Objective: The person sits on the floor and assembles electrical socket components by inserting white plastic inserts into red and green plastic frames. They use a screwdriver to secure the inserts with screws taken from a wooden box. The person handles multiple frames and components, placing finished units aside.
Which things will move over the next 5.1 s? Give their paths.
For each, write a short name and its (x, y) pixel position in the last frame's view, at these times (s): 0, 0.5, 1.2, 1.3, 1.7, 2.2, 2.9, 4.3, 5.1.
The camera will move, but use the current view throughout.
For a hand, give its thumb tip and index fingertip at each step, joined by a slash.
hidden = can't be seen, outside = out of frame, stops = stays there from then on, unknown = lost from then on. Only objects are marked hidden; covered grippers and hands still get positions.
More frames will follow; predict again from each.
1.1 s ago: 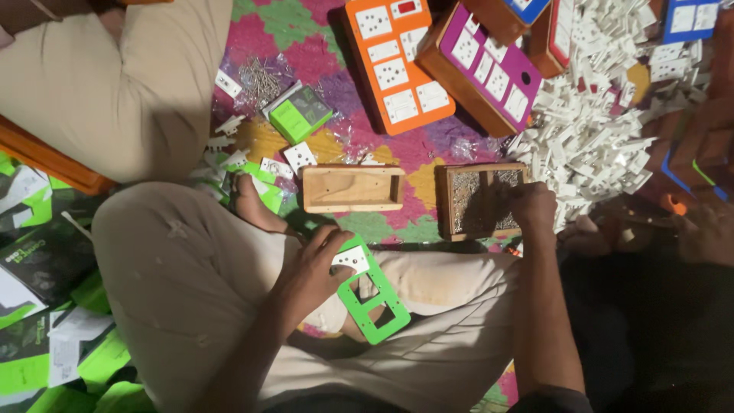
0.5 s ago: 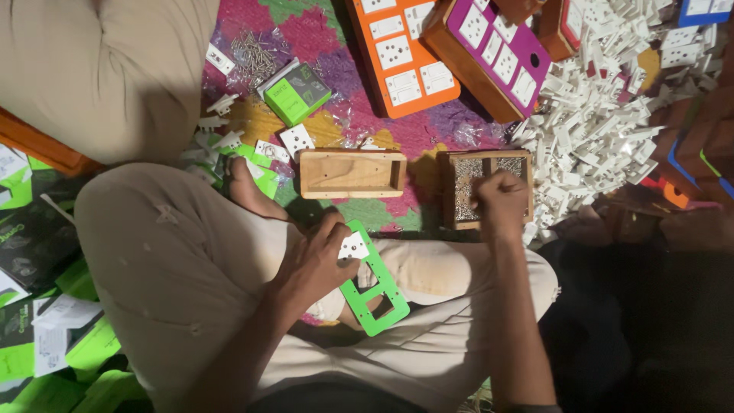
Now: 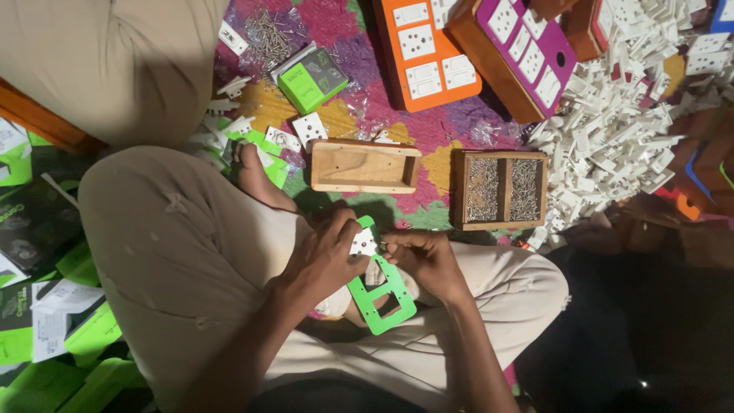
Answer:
green plastic frame with white socket insert: (374, 278) (377, 278) (383, 284) (382, 280) (382, 261) (337, 246) (340, 243) (357, 254) (348, 248)
left hand: (365, 258)/(357, 230) (367, 260)/(360, 232) (381, 280)/(376, 230) (379, 269)/(374, 217) (370, 247)/(355, 200) (357, 228)/(356, 212) (361, 227)/(358, 211) (370, 233)/(371, 217) (368, 236)/(364, 210)
right hand: (391, 248)/(385, 241) (383, 245)/(379, 241) (376, 248)/(385, 223) (379, 247)/(386, 224) (471, 186)/(470, 178) (469, 188)/(469, 184) (374, 209)/(370, 208) (382, 210)/(373, 215) (381, 215)/(375, 215)

